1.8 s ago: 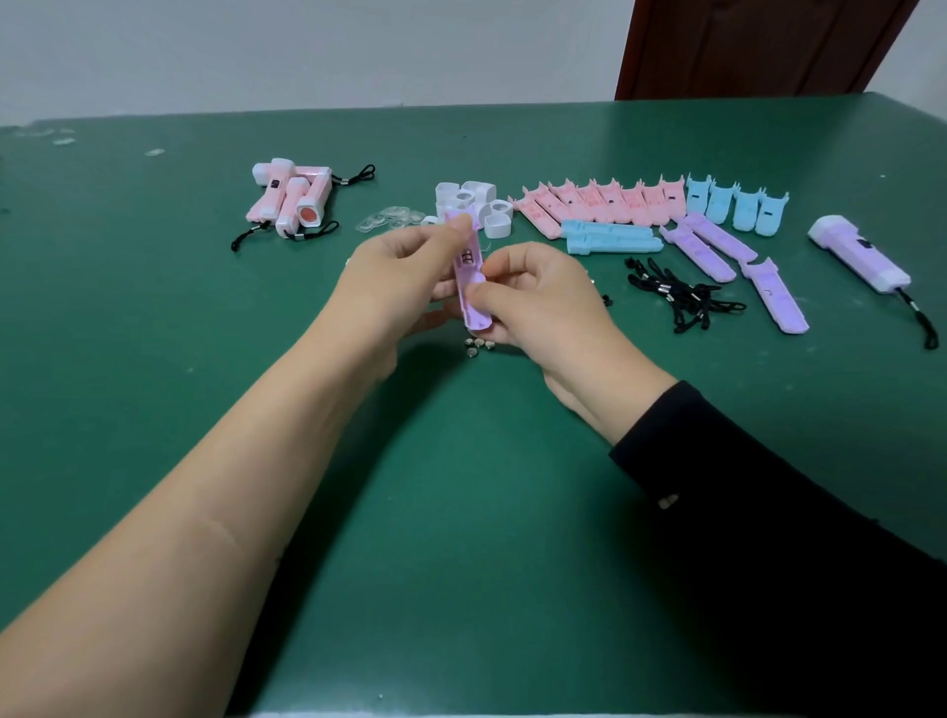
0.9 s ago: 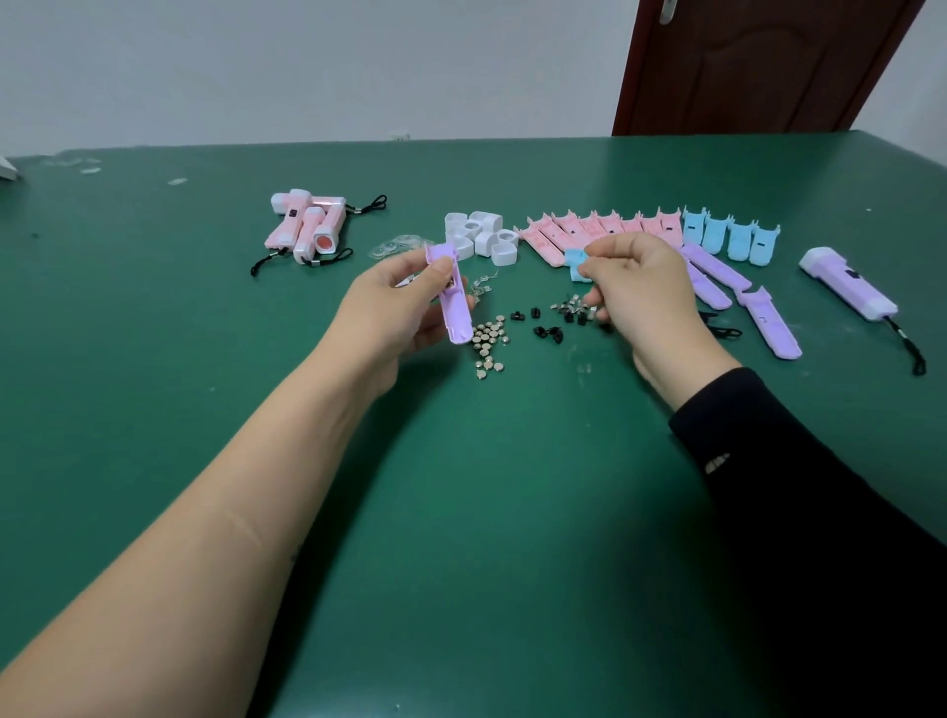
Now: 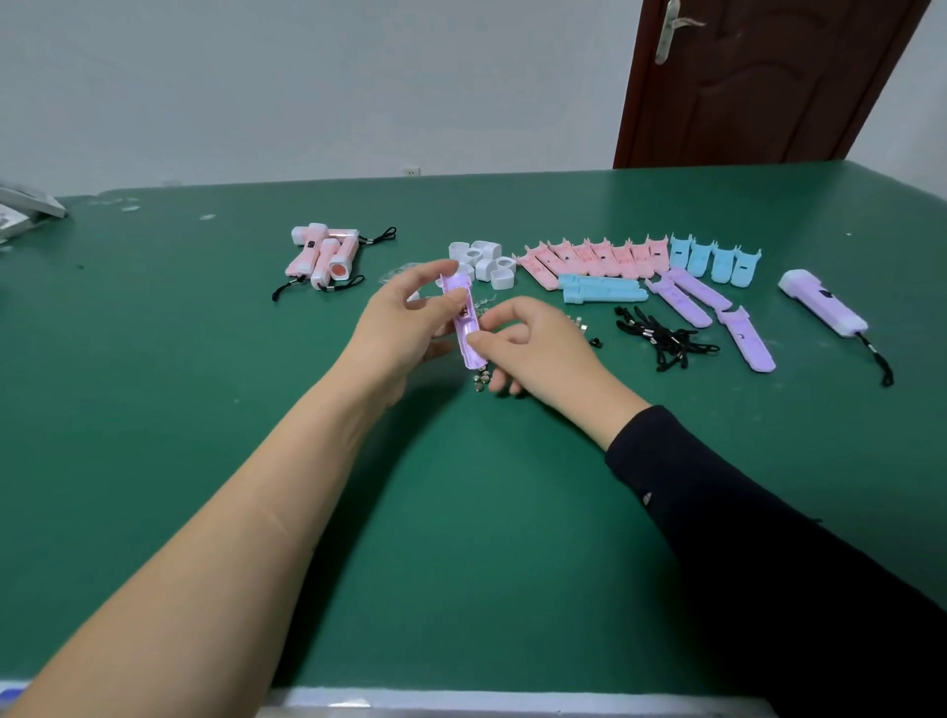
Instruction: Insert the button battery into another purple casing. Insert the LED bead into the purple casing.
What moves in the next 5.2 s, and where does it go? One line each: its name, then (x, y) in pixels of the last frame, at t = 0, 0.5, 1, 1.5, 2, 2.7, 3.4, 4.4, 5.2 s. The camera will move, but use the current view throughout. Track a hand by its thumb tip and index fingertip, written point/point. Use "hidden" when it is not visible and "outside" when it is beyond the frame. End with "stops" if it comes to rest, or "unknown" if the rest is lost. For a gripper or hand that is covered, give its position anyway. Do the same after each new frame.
purple casing half with battery slot: (466, 320) (463, 327) (464, 322) (462, 322) (463, 322) (462, 321) (435, 319) (402, 298) (406, 303)
purple casing half with switch hole: (747, 339) (747, 339) (747, 339) (747, 339) (747, 339) (747, 339) (747, 339) (732, 319) hidden
left hand: (464, 290)/(463, 268) (463, 293)/(462, 277) (462, 289)/(461, 275) (461, 290)/(464, 270) (461, 288)/(464, 270) (460, 285)/(463, 267) (426, 279)/(431, 263) (408, 292)/(401, 258) (417, 292)/(417, 266)
right hand: (468, 332)/(478, 330) (467, 343)/(474, 341) (471, 338)/(475, 337) (467, 340)/(472, 340) (466, 340)/(473, 340) (462, 336)/(469, 339) (565, 295)/(553, 290) (736, 325)/(762, 315) (708, 310)/(748, 295)

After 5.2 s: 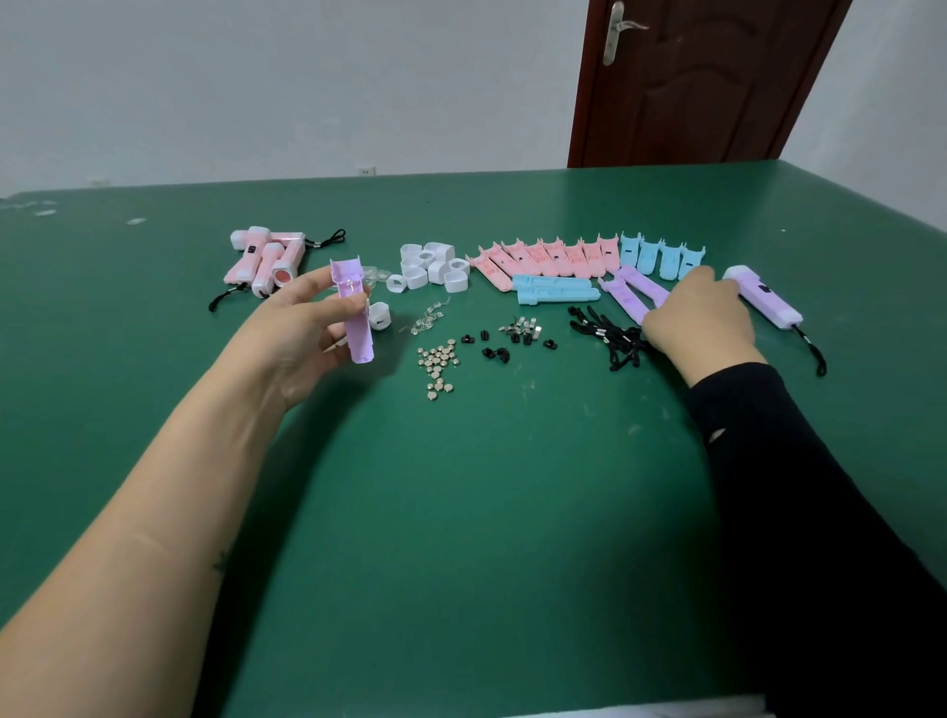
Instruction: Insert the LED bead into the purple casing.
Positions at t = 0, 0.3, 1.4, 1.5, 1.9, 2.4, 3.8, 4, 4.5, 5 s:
purple casing half with battery slot: (354, 311) (349, 307) (349, 317) (346, 316) (349, 317) (359, 322) (371, 378) (368, 380) (362, 379) (362, 388)
purple casing half with switch hole: hidden hidden (592, 327) (588, 330) hidden hidden (577, 340) (592, 347) (591, 346) (473, 301)
tiny metal component: hidden hidden hidden hidden hidden (535, 318) (552, 329) stops
left hand: (364, 299)/(364, 271) (359, 299)/(357, 267) (358, 279)/(355, 267) (355, 277)/(352, 266) (359, 277)/(356, 271) (367, 287)/(368, 278) (396, 350)/(376, 342) (393, 352)/(370, 342) (383, 335)/(360, 328) (467, 295)/(490, 269)
right hand: (658, 308)/(694, 291) (664, 306)/(691, 275) (580, 298)/(575, 280) (577, 299)/(572, 285) (554, 302)/(547, 297) (532, 307)/(532, 314) (566, 305)/(553, 323) (584, 310)/(586, 289) (613, 327)/(601, 343) (479, 274)/(478, 243)

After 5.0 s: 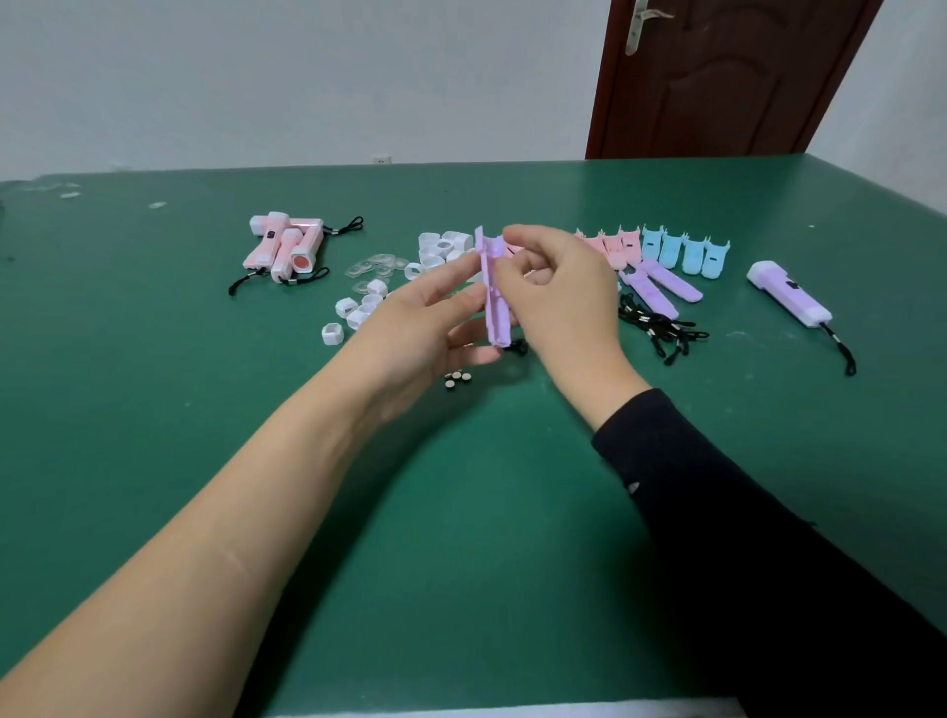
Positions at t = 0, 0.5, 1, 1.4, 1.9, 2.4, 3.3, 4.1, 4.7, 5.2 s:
purple casing half with switch hole: (494, 289) (442, 265) (430, 268) (452, 278) (457, 282) (467, 279) (471, 272) (471, 277) (467, 286) (462, 286)
small black switch button: (571, 336) (571, 336) (541, 305) (512, 275) (514, 250) (493, 263) (485, 268) (480, 279) (468, 274) (465, 273)
left hand: (489, 283)/(512, 257) (439, 265)/(462, 251) (428, 267)/(449, 262) (445, 277)/(466, 270) (473, 290)/(479, 273) (482, 305)/(490, 262) (476, 301)/(497, 259) (474, 304)/(500, 268) (463, 267)/(498, 277) (457, 267)/(497, 270)
right hand: (502, 262)/(501, 230) (592, 284)/(577, 282) (558, 343)/(564, 345) (514, 280)/(510, 279) (512, 248)/(505, 253) (493, 257)/(494, 272) (486, 266)/(479, 288) (479, 271)/(473, 302) (468, 271)/(466, 246) (469, 272)/(461, 236)

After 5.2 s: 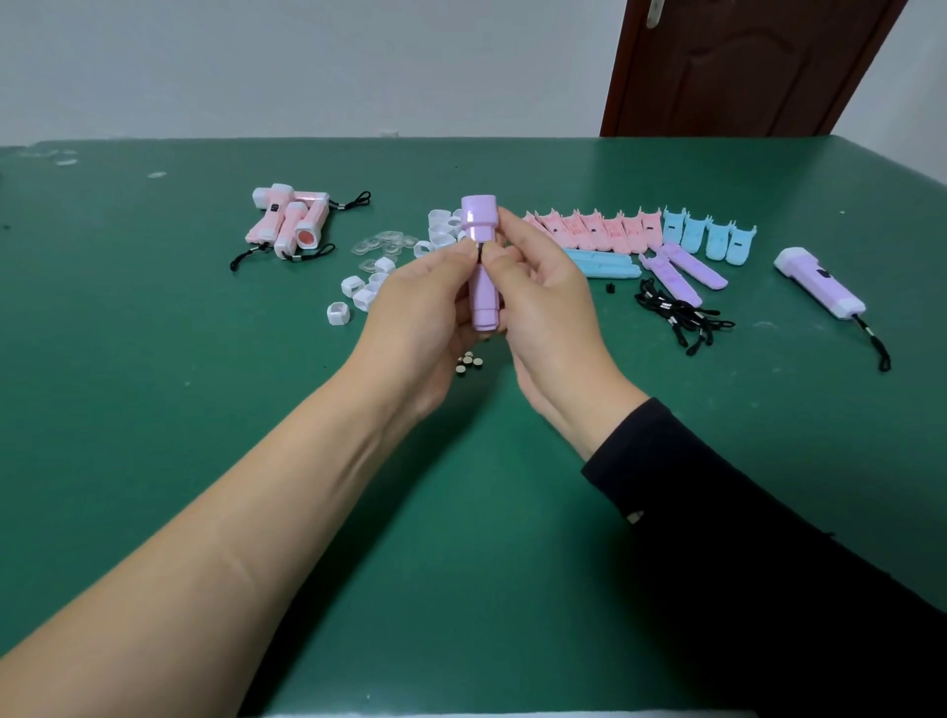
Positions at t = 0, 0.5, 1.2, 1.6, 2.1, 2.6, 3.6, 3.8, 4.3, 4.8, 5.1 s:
purple casing half with battery slot: (389, 335) (389, 335) (389, 335) (389, 335) (382, 352) (398, 298) (453, 289) (458, 287) (438, 279) (449, 289) (448, 286)
purple casing half with switch hole: (482, 264) (481, 261) (504, 268) (642, 264) (639, 349) (622, 363) stops
small black switch button: (481, 252) (477, 254) (499, 261) hidden hidden hidden hidden hidden hidden hidden hidden
tiny metal component: (588, 308) (588, 308) (588, 308) (588, 308) (588, 308) (588, 308) hidden hidden (538, 251) (488, 255) (479, 253)
left hand: (472, 245)/(515, 249) (471, 227)/(512, 247) (495, 256)/(539, 269) (398, 248)/(404, 257) (407, 321)/(362, 306) (410, 258)/(404, 263) (453, 277)/(441, 248) (460, 279)/(450, 255) (442, 267)/(420, 221) (478, 245)/(490, 257) (470, 246)/(477, 263)
right hand: (485, 251)/(478, 211) (498, 230)/(480, 225) (519, 220)/(500, 207) (623, 207)/(606, 245) (582, 312)/(607, 322) (608, 280)/(598, 299) (608, 295)/(610, 310) (616, 302)/(607, 312) (538, 252)/(532, 254) (497, 254)/(502, 243) (501, 240)/(490, 240)

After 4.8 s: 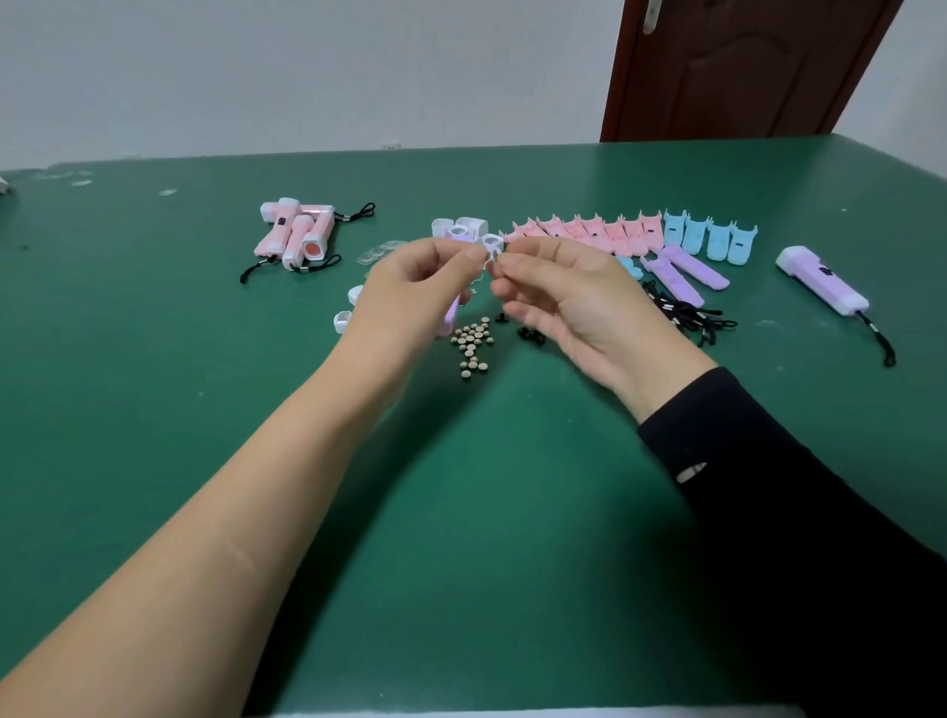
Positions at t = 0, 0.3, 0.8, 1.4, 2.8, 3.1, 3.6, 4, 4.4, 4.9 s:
purple casing half with battery slot: (451, 296) (449, 293) (464, 302) (457, 303) (462, 307) (479, 300) (485, 288) stops
tiny metal component: (490, 262) (481, 260) (477, 255) (488, 274) hidden (509, 243) (491, 271) (492, 274) stops
left hand: (480, 253)/(492, 264) (472, 254)/(480, 270) (476, 263)/(498, 259) (473, 239)/(485, 277) (463, 250)/(495, 275) (478, 300)/(497, 261) (486, 313)/(489, 256) (485, 319)/(493, 255) stops
right hand: (498, 261)/(504, 251) (503, 248)/(492, 248) (482, 260)/(479, 245) (486, 277)/(478, 278) (480, 272)/(474, 261) (514, 247)/(509, 236) (499, 258)/(490, 264) (500, 261)/(489, 266) (500, 262)/(489, 270) (506, 260)/(493, 263)

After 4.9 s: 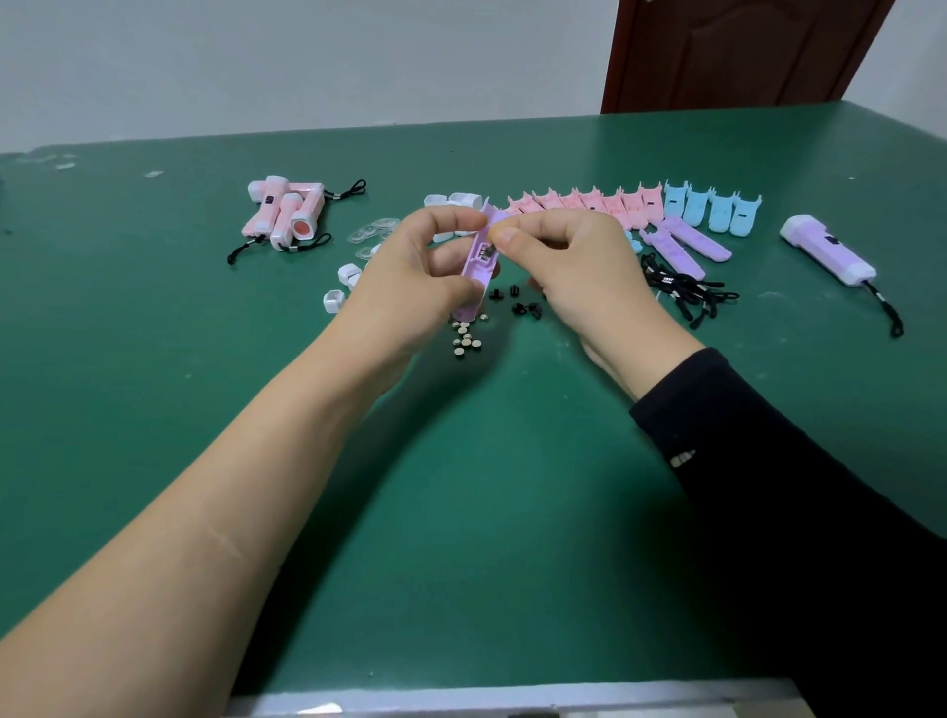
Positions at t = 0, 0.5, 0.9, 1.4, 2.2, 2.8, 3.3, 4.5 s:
left hand: (474, 299)/(486, 230) (476, 290)/(489, 226) (475, 295)/(487, 229) (471, 302)/(486, 240) (469, 295)/(487, 229) (478, 296)/(489, 231) (478, 292)/(491, 223) (478, 258)/(511, 261)
right hand: (499, 230)/(484, 234) (488, 225)/(480, 236) (487, 230)/(481, 246) (482, 240)/(478, 256) (484, 233)/(481, 248) (487, 235)/(511, 192) (487, 233)/(518, 184) (503, 219)/(499, 219)

